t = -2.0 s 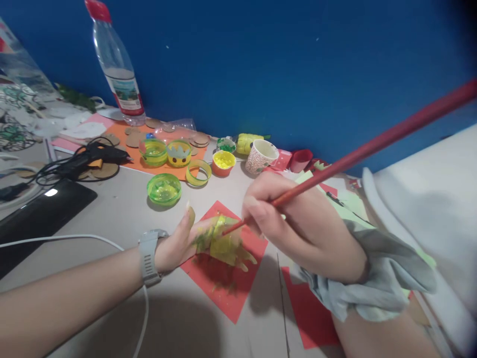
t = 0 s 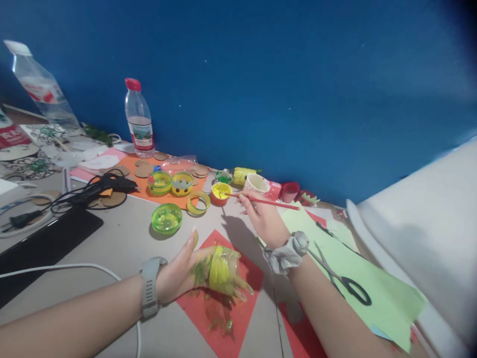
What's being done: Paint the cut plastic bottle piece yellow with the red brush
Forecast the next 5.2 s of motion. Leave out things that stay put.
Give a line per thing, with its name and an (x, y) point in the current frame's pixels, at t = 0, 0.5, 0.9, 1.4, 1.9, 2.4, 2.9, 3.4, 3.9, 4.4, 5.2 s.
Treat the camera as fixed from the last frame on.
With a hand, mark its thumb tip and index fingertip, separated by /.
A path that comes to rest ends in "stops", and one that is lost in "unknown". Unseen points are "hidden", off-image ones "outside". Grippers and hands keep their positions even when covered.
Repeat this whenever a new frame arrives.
long red paintbrush: (261, 201) (325, 194) (301, 213) (298, 206) (298, 215) (294, 212) (291, 205) (287, 209) (269, 215) (269, 220) (260, 227)
yellow-painted cut plastic bottle piece: (224, 271) (222, 258) (222, 263) (225, 267) (225, 267) (225, 268) (226, 269) (226, 270) (225, 269) (224, 271) (222, 267)
left hand: (198, 227)/(244, 258) (192, 219)/(241, 250) (194, 221)/(242, 246) (200, 230)/(245, 257) (198, 230)/(243, 255) (198, 229)/(243, 254) (199, 231)/(243, 257) (198, 229)/(244, 258) (195, 223)/(247, 255) (188, 216)/(242, 259) (190, 214)/(239, 256)
right hand: (242, 194)/(235, 195) (328, 178)/(298, 194) (265, 217)/(259, 238) (256, 217)/(254, 239) (256, 220)/(254, 240) (257, 218)/(255, 238) (258, 213)/(258, 233) (259, 213)/(256, 236) (246, 226)/(248, 247) (245, 229)/(247, 251) (229, 250)/(240, 273)

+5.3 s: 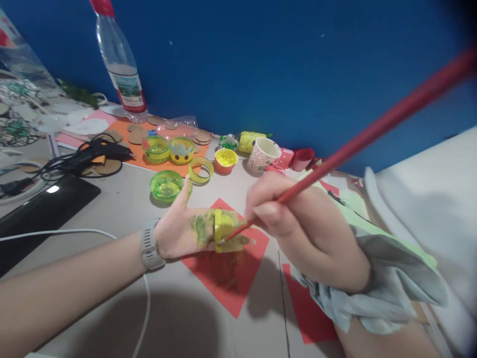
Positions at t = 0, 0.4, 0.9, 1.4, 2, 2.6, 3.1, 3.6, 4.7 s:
long red paintbrush: (302, 186) (305, 176) (342, 161) (294, 143) (322, 136) (291, 158) (297, 161) (301, 162) (317, 152)
yellow-painted cut plastic bottle piece: (228, 232) (228, 231) (230, 236) (232, 241) (232, 247) (231, 229) (234, 234) (234, 241) (234, 255)
left hand: (191, 180)/(243, 220) (190, 182)/(248, 219) (191, 183)/(250, 223) (194, 185)/(255, 233) (195, 185)/(256, 232) (188, 180)/(248, 211) (191, 182)/(249, 214) (193, 187)/(257, 234) (195, 185)/(259, 242)
right hand: (253, 200)/(256, 229) (252, 200)/(257, 226) (280, 172)/(270, 204) (255, 168)/(255, 197) (283, 151)/(275, 186) (237, 200)/(254, 223) (245, 195)/(258, 221) (249, 191)/(259, 221) (278, 166)/(276, 193)

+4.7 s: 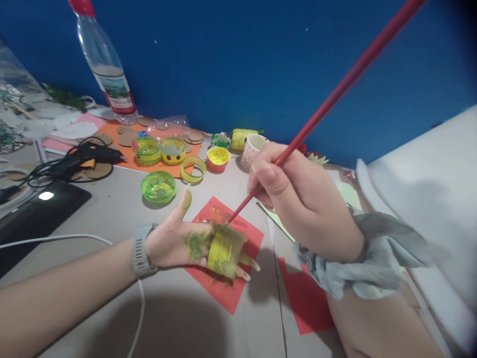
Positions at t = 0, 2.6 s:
long red paintbrush: (293, 146) (315, 161)
yellow-painted cut plastic bottle piece: (226, 253) (233, 242)
left hand: (185, 185)/(251, 239) (198, 317)/(246, 257)
right hand: (256, 162)/(259, 189) (301, 127)/(287, 179)

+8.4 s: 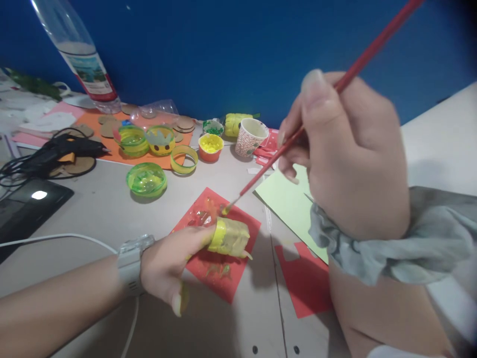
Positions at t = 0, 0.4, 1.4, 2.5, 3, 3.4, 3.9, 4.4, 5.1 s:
long red paintbrush: (309, 124) (330, 114) hidden hidden hidden (210, 166) (201, 185) hidden (324, 102)
yellow-painted cut plastic bottle piece: (229, 238) (220, 218) hidden (203, 208) (202, 210) (200, 212) (198, 214) (207, 243) (204, 244)
left hand: (190, 331)/(250, 251) (192, 208)/(231, 206) unknown
right hand: (319, 71)/(296, 131) (368, 41)/(317, 116) unknown

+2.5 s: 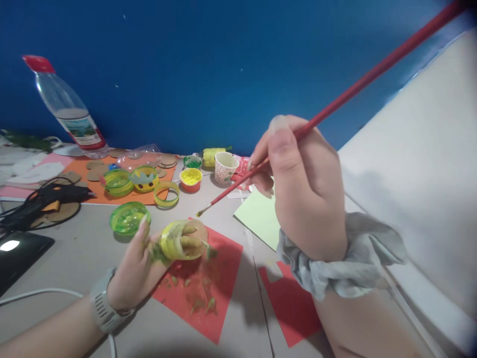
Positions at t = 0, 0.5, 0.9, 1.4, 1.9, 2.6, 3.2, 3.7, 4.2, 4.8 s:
long red paintbrush: (294, 136) (265, 129) (178, 209) (176, 222) (255, 189) (227, 177) (232, 186) (230, 182) (226, 187) (224, 195)
yellow-painted cut plastic bottle piece: (183, 241) (181, 243) (178, 246) (175, 249) (186, 276) (180, 278) (178, 279) stops
right hand: (272, 119)/(261, 166) (233, 152)/(236, 181) (193, 212)/(210, 225) (186, 228)/(196, 235) (250, 155)/(243, 206) (206, 170)/(211, 208) (218, 167)/(216, 209) (219, 162)/(218, 203) (213, 167)/(218, 207) (214, 167)/(216, 212)

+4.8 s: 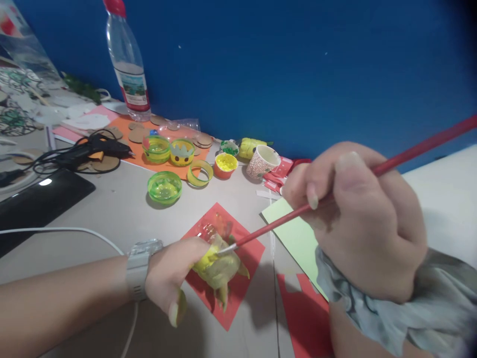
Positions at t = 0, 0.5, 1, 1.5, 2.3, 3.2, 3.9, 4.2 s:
long red paintbrush: (339, 191) (331, 175) (332, 171) (330, 168) (347, 174) (337, 184) (331, 188) (334, 194)
yellow-painted cut plastic bottle piece: (218, 264) (220, 266) (220, 268) (220, 266) (223, 247) (220, 247) (222, 251) (219, 243)
left hand: outside/(224, 314) outside/(224, 315) outside/(226, 318) outside/(221, 311) (180, 291)/(245, 282) (194, 213)/(244, 242) (204, 224)/(251, 256) (196, 212)/(248, 242)
right hand: (328, 152)/(317, 208) (317, 147)/(310, 191) (315, 147)/(308, 191) (314, 146)/(305, 187) (334, 144)/(326, 194) (307, 167)/(289, 209) (268, 189)/(270, 228) (266, 189)/(271, 227)

